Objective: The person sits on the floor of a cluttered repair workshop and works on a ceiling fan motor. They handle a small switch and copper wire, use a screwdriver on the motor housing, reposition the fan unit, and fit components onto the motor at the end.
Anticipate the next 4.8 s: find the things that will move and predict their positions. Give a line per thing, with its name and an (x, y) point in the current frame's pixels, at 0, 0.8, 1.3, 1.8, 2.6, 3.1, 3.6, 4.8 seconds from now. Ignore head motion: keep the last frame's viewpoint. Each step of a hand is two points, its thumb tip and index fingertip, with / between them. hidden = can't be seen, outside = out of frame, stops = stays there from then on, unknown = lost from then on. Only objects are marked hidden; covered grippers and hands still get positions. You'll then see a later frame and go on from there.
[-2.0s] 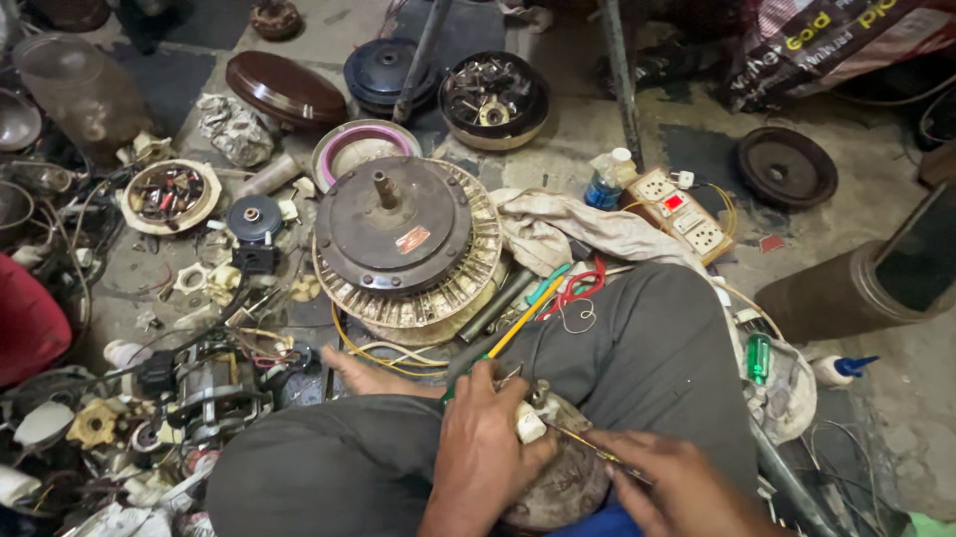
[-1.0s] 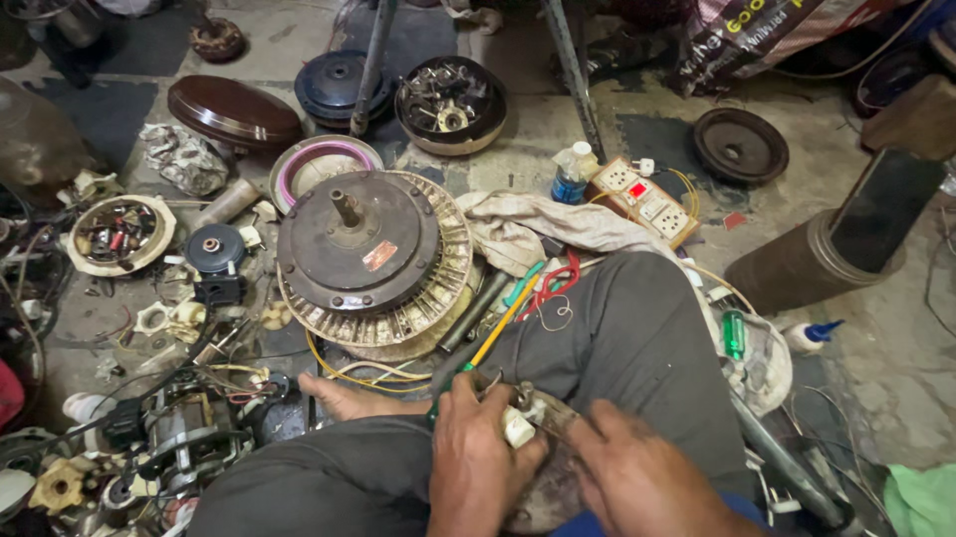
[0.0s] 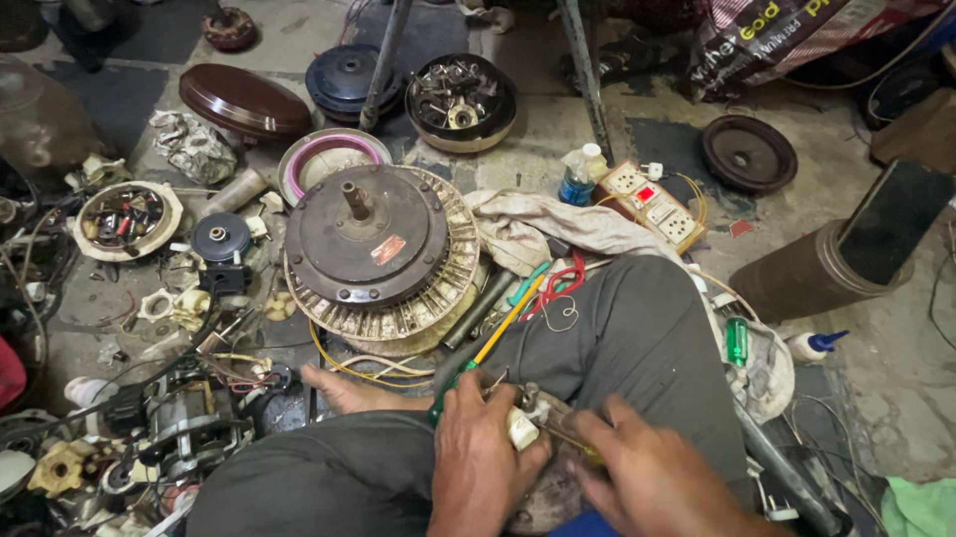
small yellow screwdriver: (583, 447) (606, 452) (585, 441) (587, 439) (599, 444) (585, 441) (586, 454) (580, 452)
right hand: (587, 472)/(581, 430) (602, 467)/(593, 435) (599, 447)/(583, 437) (598, 450)/(586, 446) (593, 454)/(587, 439) (597, 453)/(584, 440) (583, 474)/(577, 455) (588, 452)/(575, 451)

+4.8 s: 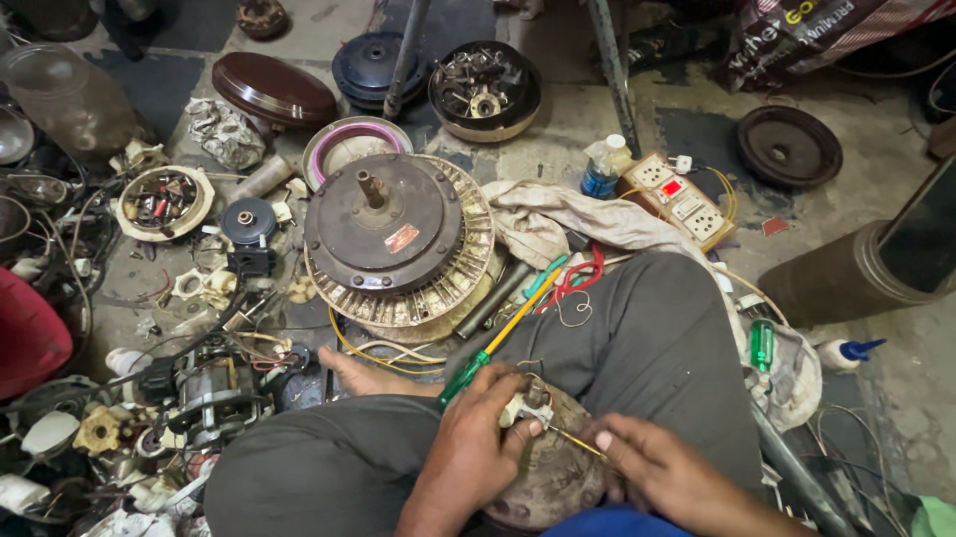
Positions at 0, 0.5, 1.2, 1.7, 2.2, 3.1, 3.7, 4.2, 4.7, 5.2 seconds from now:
small yellow screwdriver: (592, 447) (599, 412) (600, 416) (603, 425) (611, 395) (588, 375) (631, 391) (633, 382) stops
white capacitor with metal bracket and wires: (517, 410) (519, 410) (529, 418) (528, 418) (523, 405) (532, 421) (534, 421) (537, 407) (538, 399) (541, 397)
small rusty beige fan motor: (547, 470) (550, 469) (562, 476) (563, 476) (560, 464) (551, 463) (558, 464) (564, 443) stops
left hand: (537, 428)/(524, 377) (538, 430)/(525, 379) (544, 439)/(536, 393) (545, 440)/(537, 388) (543, 417)/(532, 382) (548, 355)/(536, 353) (521, 414)/(513, 390) (531, 436)/(528, 423) (532, 432)/(524, 416) (539, 427)/(530, 410)
right hand: (599, 448)/(587, 446) (595, 420)/(593, 386) (561, 385)/(560, 393) (565, 392)/(559, 408) (571, 380)/(561, 379) (567, 366)/(572, 343) (612, 408)/(606, 378) (612, 399)/(603, 375) stops

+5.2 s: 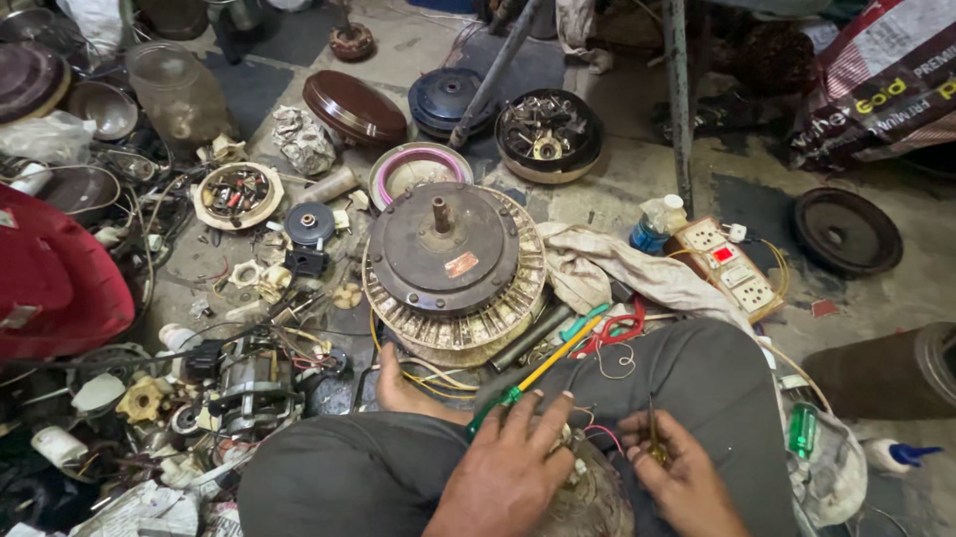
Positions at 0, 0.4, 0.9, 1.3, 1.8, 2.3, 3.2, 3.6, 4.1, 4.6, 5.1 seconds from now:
small yellow screwdriver: (656, 442) (653, 436) (656, 435) (657, 435) (661, 451) (624, 470) hidden hidden hidden hidden (607, 422)
white capacitor with metal bracket and wires: (565, 442) (568, 433) (566, 429) (564, 431) (565, 430) (569, 436) (533, 409) (495, 392) (489, 380) stops
small rusty beige fan motor: (583, 495) (586, 484) (587, 487) (586, 490) (587, 490) (576, 500) (549, 460) (549, 460) (552, 462) stops
left hand: (560, 472)/(551, 454) (564, 464)/(552, 446) (560, 460)/(553, 437) (560, 466)/(552, 448) (559, 464)/(548, 450) (561, 465)/(554, 447) (512, 428)/(508, 400) (468, 399)/(466, 380) (460, 390)/(457, 372) (464, 387)/(462, 371) (464, 395)/(462, 374)
right hand: (632, 455)/(626, 430) (635, 449)/(628, 425) (634, 448)/(628, 422) (634, 446)/(628, 423) (620, 459)/(630, 436) (585, 479)/(595, 466) (553, 399)/(551, 405) (553, 420)/(541, 413) (558, 422)/(560, 427) (563, 418)/(565, 423) (578, 404)/(583, 400)

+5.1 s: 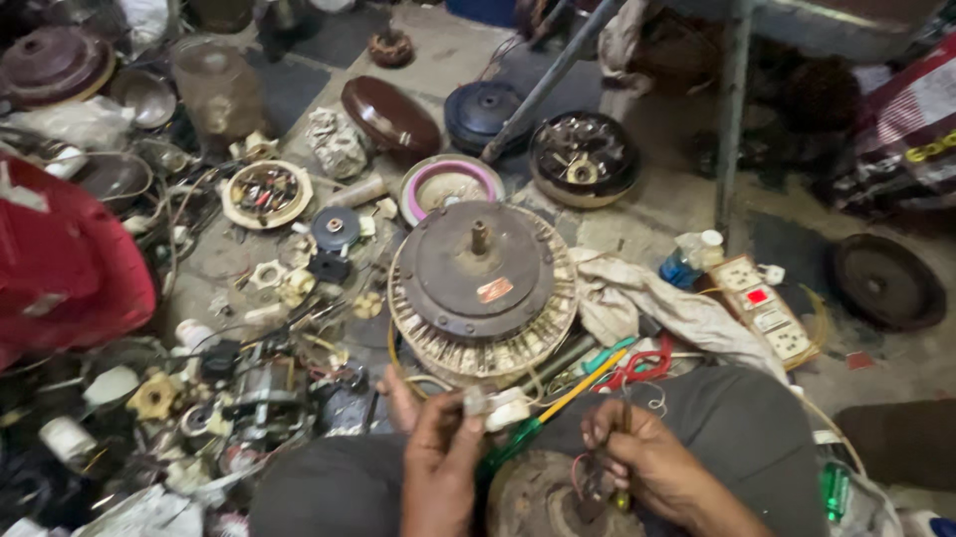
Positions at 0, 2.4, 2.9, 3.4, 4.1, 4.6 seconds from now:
white capacitor with metal bracket and wires: (506, 409) (427, 360) (513, 359) (483, 322) (484, 294) (488, 290)
small rusty beige fan motor: (560, 503) hidden (777, 220) stops
left hand: (479, 418)/(478, 396) (441, 393)/(425, 369) (519, 390)/(506, 353) (478, 241)/(475, 217) (463, 215)/(468, 221) (497, 248)/(490, 235)

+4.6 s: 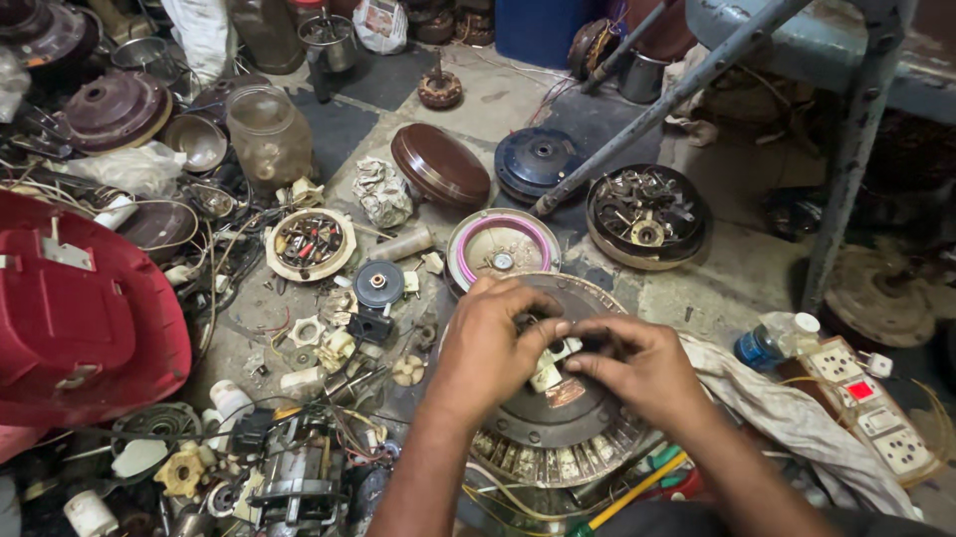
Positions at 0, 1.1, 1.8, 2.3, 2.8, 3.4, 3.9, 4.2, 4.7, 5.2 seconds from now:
small yellow screwdriver: hidden hidden hidden (584, 377) (587, 391) (582, 376) (577, 372) (590, 386) (581, 370) (576, 359)
white capacitor with metal bracket and wires: (544, 368) (525, 352) (525, 344) stops
left hand: (560, 329)/(552, 313) (542, 403)/(500, 300) (539, 377)/(509, 319) (540, 375)/(506, 319) (542, 374)/(515, 317) stops
right hand: (575, 365)/(574, 335) (557, 352)/(568, 326) (556, 346)/(561, 346) (590, 403)/(592, 362) (584, 406)/(586, 375) (595, 379)/(586, 381) (586, 382)/(580, 381) (591, 376)/(583, 380) (586, 380)/(583, 374) (580, 367)/(574, 368)

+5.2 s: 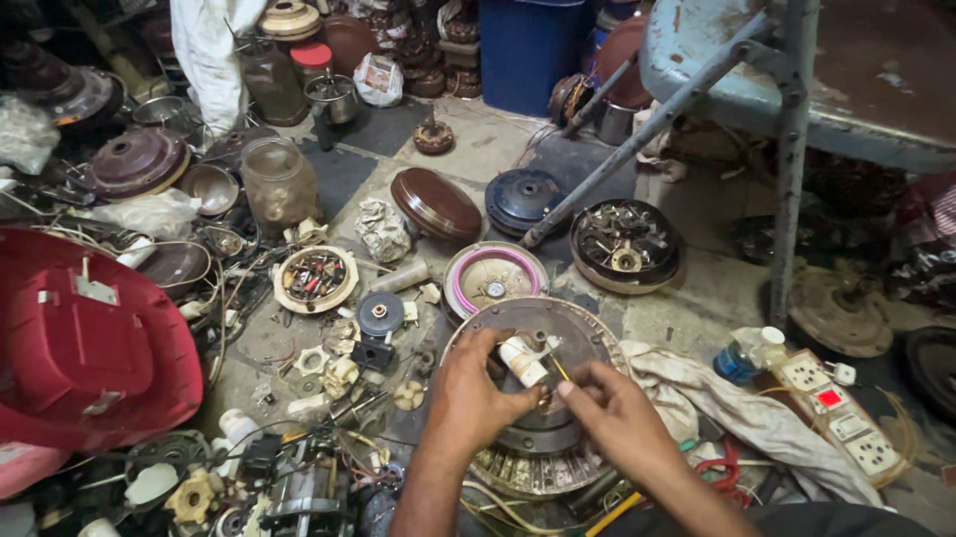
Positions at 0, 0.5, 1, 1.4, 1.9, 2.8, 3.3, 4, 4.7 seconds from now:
small yellow screwdriver: (568, 380) (583, 406) (571, 397) (595, 418) (593, 416) (594, 388) (594, 367) (616, 357) (627, 361)
white capacitor with metal bracket and wires: (523, 361) (521, 358) (530, 367) (534, 367) (533, 365) (552, 334) (543, 327) stops
left hand: (537, 392)/(510, 337) (542, 388)/(516, 321) (551, 382)/(533, 324) (551, 385)/(533, 337) (551, 384)/(533, 330) (517, 365)/(512, 335) (531, 368)/(518, 347) (543, 372)/(532, 334) (562, 372)/(563, 351)
right hand: (572, 387)/(567, 389) (572, 416)/(576, 390) (571, 413)/(577, 387) (584, 393)/(569, 408) (579, 390)/(577, 393) (560, 391)/(562, 383) (556, 366)/(562, 365) (577, 356)/(579, 358) (591, 362)/(596, 360)

